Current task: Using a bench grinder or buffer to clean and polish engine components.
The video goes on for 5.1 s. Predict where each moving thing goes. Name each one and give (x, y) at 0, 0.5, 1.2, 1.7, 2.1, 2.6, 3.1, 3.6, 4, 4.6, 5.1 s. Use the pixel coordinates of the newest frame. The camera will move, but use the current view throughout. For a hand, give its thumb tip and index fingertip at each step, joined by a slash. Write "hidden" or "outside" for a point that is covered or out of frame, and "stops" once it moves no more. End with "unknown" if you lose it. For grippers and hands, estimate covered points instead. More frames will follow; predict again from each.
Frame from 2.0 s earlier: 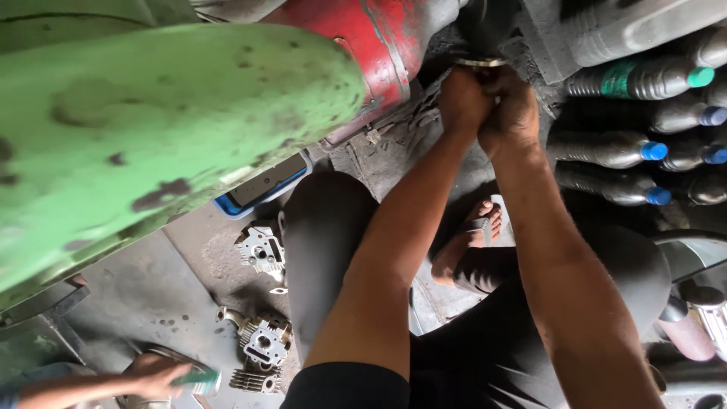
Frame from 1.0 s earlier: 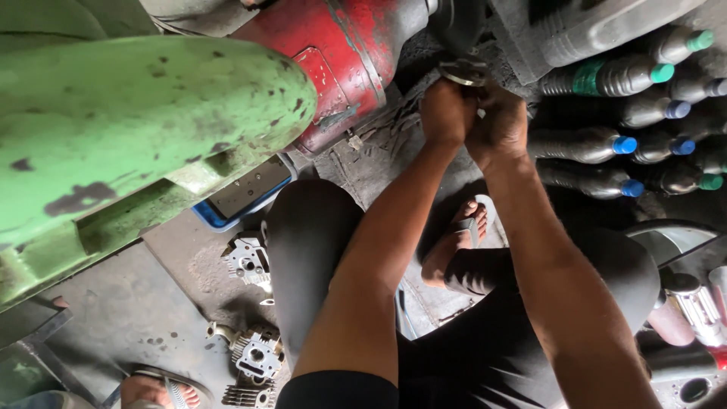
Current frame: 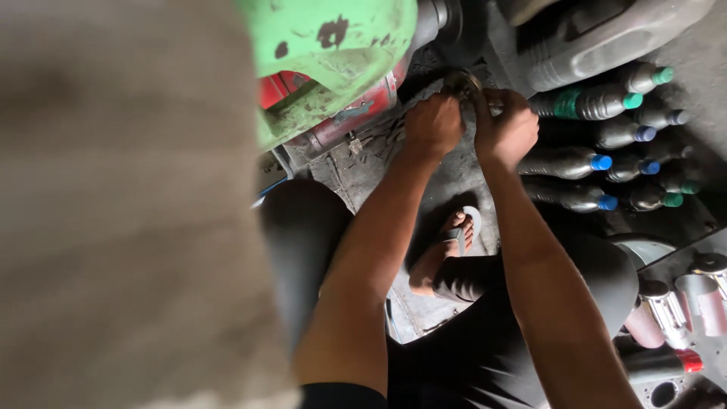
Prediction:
round steel crankshaft half with splined shaft: (462, 87) (465, 88) (466, 87) (480, 83) (459, 87) (464, 86) (462, 88) (476, 86) (485, 80) (476, 82) (475, 83)
left hand: (452, 119)/(450, 116) (462, 112)/(451, 103) (463, 103)/(459, 111) (472, 103)/(470, 103) (458, 105)/(452, 112) (458, 107)/(454, 110) (460, 105)/(452, 112) (477, 99)/(468, 111) (481, 98)/(472, 106) (480, 97)/(469, 108) (477, 96)/(467, 111)
right hand: (474, 91)/(488, 93) (475, 108)/(488, 101) (478, 83)/(496, 77) (494, 96)/(501, 93) (477, 87)/(488, 86) (481, 105)/(486, 100) (484, 93)/(490, 92) (492, 97)/(499, 93) (496, 87)/(505, 83) stops

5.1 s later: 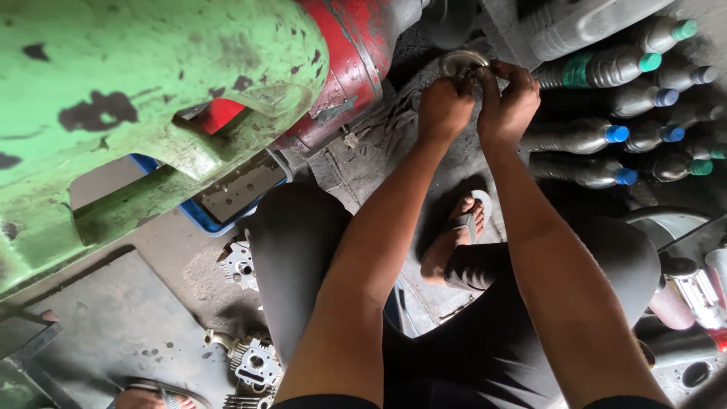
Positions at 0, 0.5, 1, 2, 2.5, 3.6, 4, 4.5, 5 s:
round steel crankshaft half with splined shaft: (465, 66) (461, 69) (480, 71) (457, 74) (473, 52) (481, 57) (452, 74) (474, 62) (482, 58)
left hand: (469, 79)/(461, 95) (468, 80)/(459, 99) (473, 67)/(478, 87) (447, 81)/(457, 80) (457, 71)/(461, 63) (464, 71)/(468, 65) (442, 92)/(444, 90) (463, 84)/(462, 78) (459, 78)/(467, 72)
right hand: (484, 70)/(495, 67) (481, 64)/(505, 69) (485, 82)/(485, 71) (459, 82)/(463, 56) (462, 72)/(475, 49) (481, 71)/(486, 54) (458, 89)/(458, 67) (472, 75)/(480, 58) (478, 79)/(487, 57)

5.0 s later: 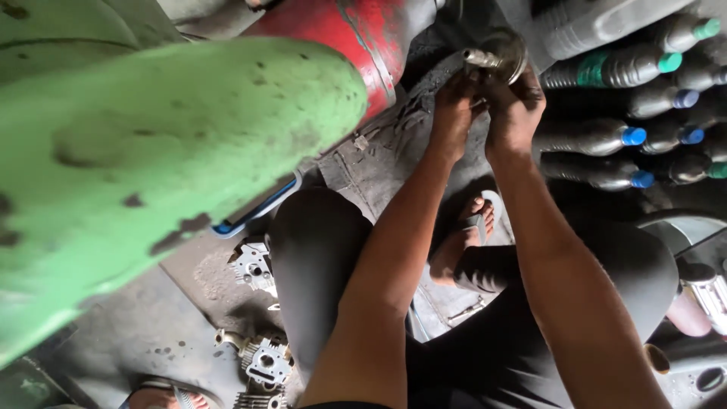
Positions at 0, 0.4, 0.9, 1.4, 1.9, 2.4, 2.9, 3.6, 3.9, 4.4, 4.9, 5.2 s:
round steel crankshaft half with splined shaft: (499, 58) (471, 57) (495, 56) (482, 78) (483, 59) (501, 60) (472, 75) (492, 70) (498, 59) (477, 74) (487, 67) (499, 64)
left hand: (473, 78)/(482, 72) (458, 86)/(462, 80) (474, 72)/(481, 68) (462, 83)/(474, 81) (479, 74)/(487, 72) (477, 81)/(481, 73) (457, 95)/(466, 93) (473, 88)/(479, 93) (475, 79)/(480, 72) (454, 83)/(463, 79) (473, 86)/(480, 85) (476, 84)/(481, 74)
right hand: (494, 80)/(504, 58) (471, 80)/(473, 54) (493, 76)/(493, 54) (494, 87)/(488, 68) (482, 86)/(479, 57) (500, 82)/(499, 58) (476, 96)/(472, 73) (488, 86)/(490, 69) (496, 78)/(507, 50) (487, 88)/(484, 70) (490, 86)/(494, 61) (500, 78)/(505, 53)

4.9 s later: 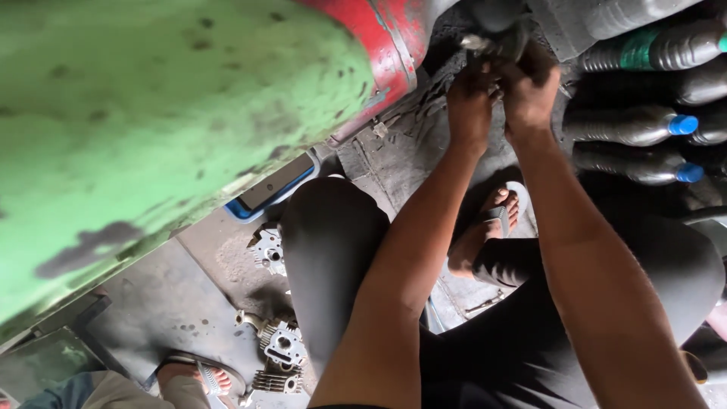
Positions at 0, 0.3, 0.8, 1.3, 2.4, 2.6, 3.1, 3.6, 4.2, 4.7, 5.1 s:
round steel crankshaft half with splined shaft: (501, 43) (513, 39) (490, 46) (489, 52) (512, 41) (502, 62) (507, 48) (506, 49) (495, 53) (491, 61) (488, 52)
left hand: (486, 65)/(495, 64) (489, 63)/(495, 51) (467, 67)/(480, 62) (475, 76)/(482, 66) (491, 70)/(496, 63) (488, 90)/(490, 83) (483, 73)/(488, 67) (479, 73)/(482, 61) (472, 74)/(475, 72) (463, 74)/(474, 71) (468, 67)/(480, 65)
right hand: (503, 64)/(508, 36) (513, 56)/(519, 27) (499, 69)/(497, 42) (498, 75)/(497, 53) (508, 64)/(515, 44) (505, 76)/(509, 57) (505, 71)/(511, 57) (504, 70)/(520, 38) (494, 71)/(502, 44) (502, 73)/(498, 54) (493, 72)/(489, 49)

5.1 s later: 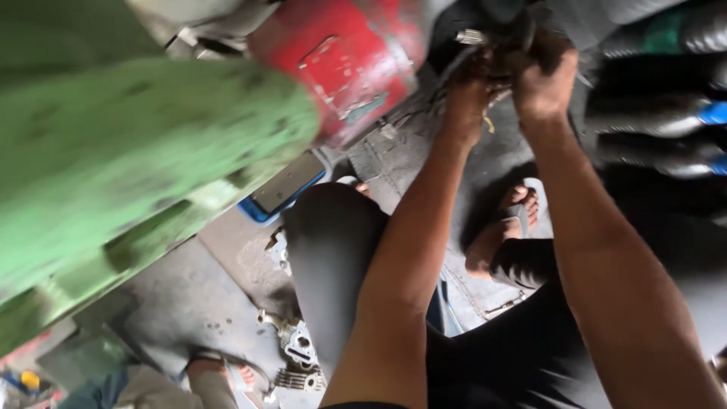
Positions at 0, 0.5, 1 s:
round steel crankshaft half with splined shaft: (508, 36) (505, 74) (518, 33)
left hand: (488, 54)/(501, 51) (486, 81)/(488, 72) (499, 52)/(507, 51)
right hand: (513, 56)/(508, 33) (520, 65)/(522, 47) (515, 53)/(513, 36)

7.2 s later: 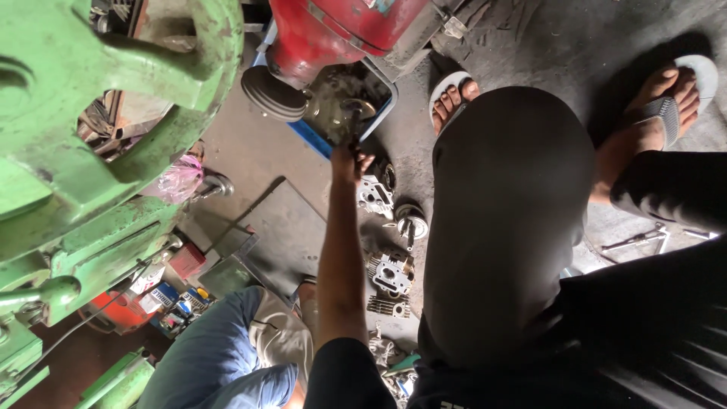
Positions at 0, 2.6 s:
dark crankshaft half with connecting rod: (352, 119) (370, 107)
left hand: (347, 132)/(356, 141) (399, 126)/(391, 117)

